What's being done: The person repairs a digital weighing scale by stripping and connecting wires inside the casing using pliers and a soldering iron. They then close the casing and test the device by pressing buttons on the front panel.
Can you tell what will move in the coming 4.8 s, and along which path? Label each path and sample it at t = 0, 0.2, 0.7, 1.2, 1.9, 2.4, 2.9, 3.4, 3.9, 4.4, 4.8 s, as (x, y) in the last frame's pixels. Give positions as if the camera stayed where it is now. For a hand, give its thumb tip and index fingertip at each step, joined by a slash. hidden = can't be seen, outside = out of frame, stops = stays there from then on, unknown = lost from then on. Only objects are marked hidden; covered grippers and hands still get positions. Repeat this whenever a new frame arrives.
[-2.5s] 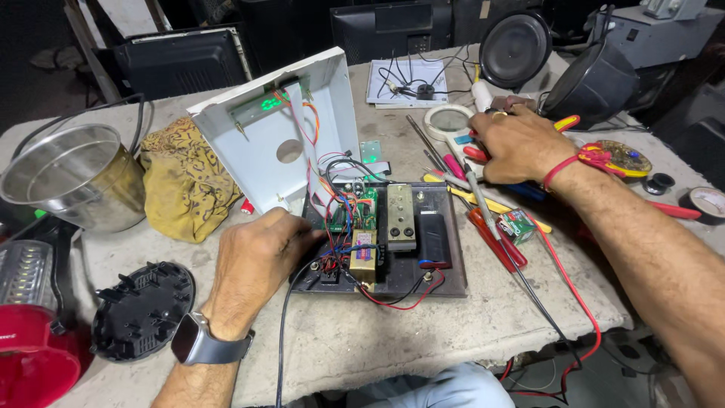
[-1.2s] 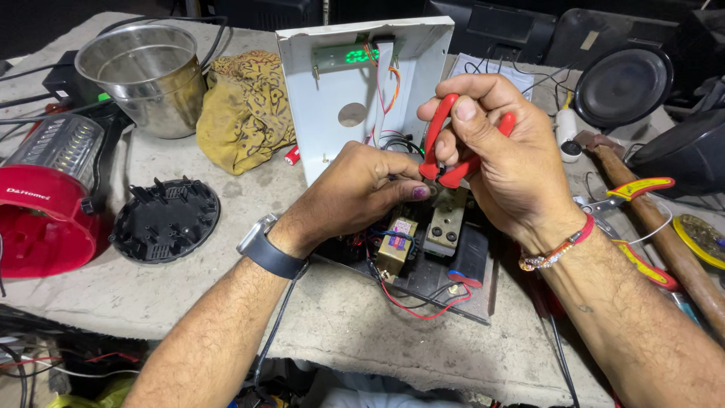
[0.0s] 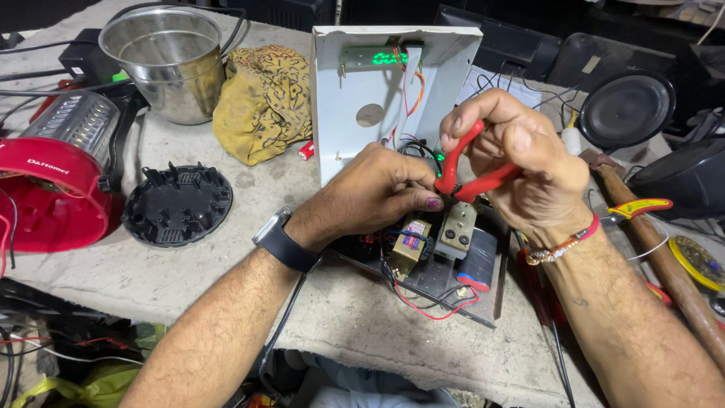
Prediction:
red-handled wire cutter pliers: (459, 178) (457, 179) (453, 188) (462, 176) (485, 164) (471, 167) (467, 174) (473, 183) (465, 183) (497, 120) (672, 88)
left hand: (440, 204)/(438, 196) (437, 203)/(434, 196) (436, 201)/(429, 198) (447, 223)/(438, 126) (446, 198)/(449, 187) (439, 205)/(443, 192) (439, 208)/(436, 196) (441, 209)/(439, 198) (433, 199)/(436, 198) (416, 181)/(449, 169) (361, 108)/(363, 87)
right hand: (514, 133)/(466, 134) (509, 149)/(470, 146) (460, 137)/(469, 134) (460, 103)/(481, 119) (517, 155)/(475, 75) (520, 156)/(442, 103) (515, 155)/(460, 133) (486, 140)/(488, 147) (469, 124)/(473, 143) (476, 102)/(490, 111) (637, 103)/(649, 91)

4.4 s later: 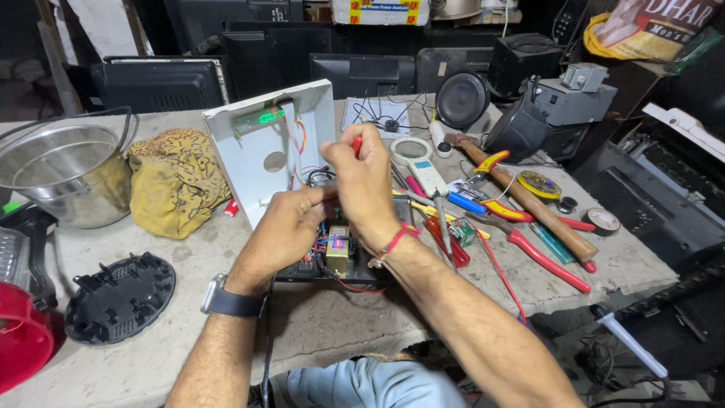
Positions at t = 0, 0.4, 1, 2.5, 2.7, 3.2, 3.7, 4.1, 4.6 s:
red-handled wire cutter pliers: (356, 147) (454, 98) hidden (435, 164) stops
white scale cover with blue display panel: (274, 150) (274, 150) (274, 150) (225, 142) (220, 147) (230, 145) (227, 150) (226, 148) (231, 151)
small green LED display board: hidden (341, 171) (341, 171) (369, 99) (372, 151) hidden hidden hidden hidden
left hand: (320, 208)/(341, 191) (255, 168)/(252, 152) (230, 176)/(176, 140) (204, 156)/(148, 150) (214, 147)/(140, 149) (215, 159)/(141, 153) (207, 159)/(140, 155) (214, 155)/(137, 151) (220, 156)/(142, 152)
right hand: (337, 140)/(349, 143) (442, 110)/(445, 101) (404, 161)/(415, 154) (372, 106)/(383, 103) (372, 151)/(383, 143) (303, 142)/(297, 127) (277, 140)/(271, 131) (275, 152)/(268, 146) (299, 176)/(289, 173)

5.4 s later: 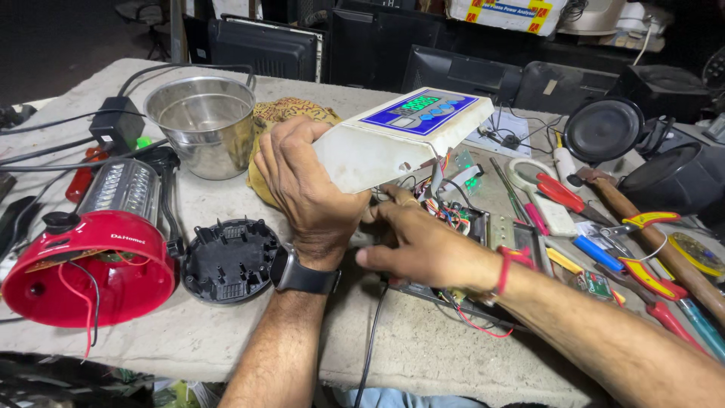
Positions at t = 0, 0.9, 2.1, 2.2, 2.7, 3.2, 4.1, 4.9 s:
white scale cover with blue display panel: (397, 138) (418, 152) (481, 219) (474, 217) (486, 218) (497, 217) (481, 216) (485, 217)
left hand: (378, 141)/(321, 126) (401, 157)/(338, 138) (491, 239)/(466, 206) (498, 248)/(479, 212) (522, 278)/(510, 230) (515, 261)/(477, 208) (510, 261)/(457, 196) (503, 256)/(458, 198)
right hand: (354, 260)/(356, 229) (421, 234)/(422, 221) (510, 282)/(502, 255) (541, 274)/(531, 253) (571, 217)/(544, 213) (570, 295)/(564, 280) (515, 317)/(513, 302) (501, 318)/(500, 300)

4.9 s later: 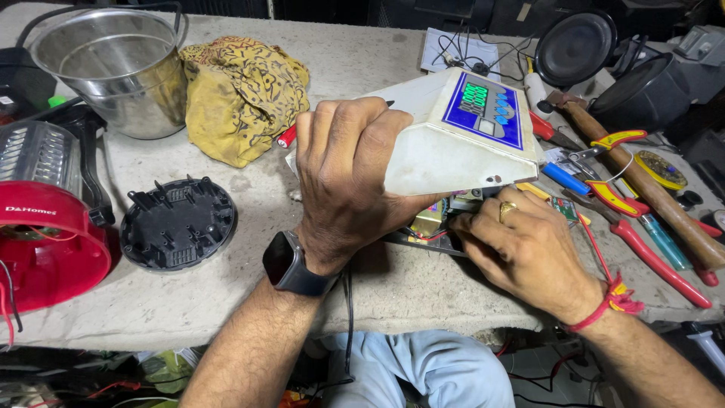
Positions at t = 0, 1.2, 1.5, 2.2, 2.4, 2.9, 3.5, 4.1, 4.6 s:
left hand: (458, 177)/(403, 114) (457, 166)/(394, 105) (463, 174)/(396, 105) (461, 171)/(401, 111) (456, 169)/(404, 111) (451, 165)/(403, 112) (439, 154)/(391, 102) (444, 171)/(395, 107) (444, 170)/(400, 119)
right hand: (463, 244)/(462, 227) (456, 257)/(437, 237) (450, 265)/(439, 237) (417, 260)/(425, 233) (413, 263)/(423, 231) (425, 251)/(419, 227) (416, 247)/(413, 238) (395, 279)/(407, 236) (461, 271)/(469, 239)

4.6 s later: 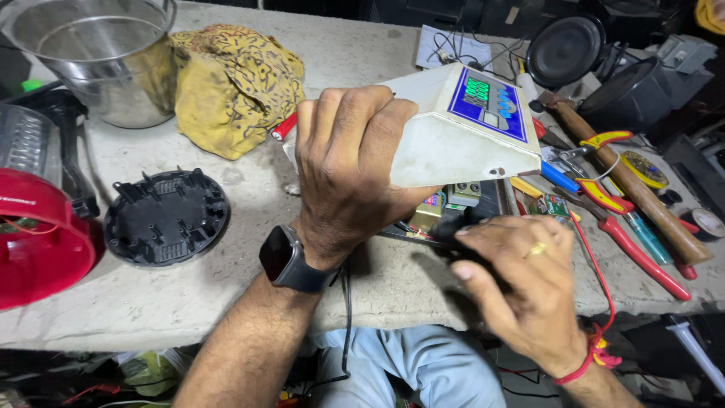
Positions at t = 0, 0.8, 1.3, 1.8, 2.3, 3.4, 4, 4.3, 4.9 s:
white scale cover with blue display panel: (439, 127) (461, 154) (429, 155) (430, 156) (435, 172) (453, 169) (393, 166) (392, 164) (424, 133)
dark scale base with electronics and wires: (447, 210) (447, 210) (447, 210) (447, 210) hidden (464, 244) (418, 246) hidden hidden
left hand: (450, 163)/(410, 108) (498, 216)/(452, 150) (372, 97)/(375, 123) (368, 114)/(373, 112) (377, 114)/(373, 118) (372, 151)/(370, 156) (337, 97)/(346, 101) (331, 52)/(334, 80) (411, 117)/(425, 90)
right hand: (463, 265)/(471, 233) (533, 181)/(519, 161) (523, 150)/(511, 127) (500, 244)/(491, 116) (503, 262)/(503, 136) (572, 258)/(521, 226) (424, 334)/(373, 278) (565, 247)/(503, 243) (483, 184)/(432, 208)

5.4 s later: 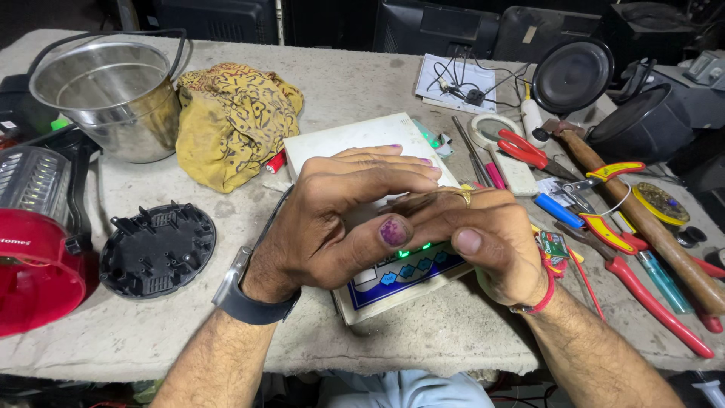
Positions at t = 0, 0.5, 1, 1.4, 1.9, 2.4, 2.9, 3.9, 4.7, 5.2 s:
left hand: (408, 234)/(429, 186) (409, 252)/(432, 200) (414, 254)/(442, 203) (414, 240)/(428, 195) (419, 219)/(429, 174) (433, 216)/(443, 197) (431, 220)/(443, 198) (401, 167)/(384, 120) (418, 192)/(386, 117) (419, 180)/(392, 116)
right hand: (463, 238)/(408, 243) (477, 237)/(420, 238) (486, 232)/(425, 231) (502, 234)/(432, 220) (503, 234)/(422, 213) (469, 243)/(425, 221) (468, 246)/(425, 224) (493, 231)/(427, 201) (483, 259)/(422, 195) (496, 268)/(420, 199)

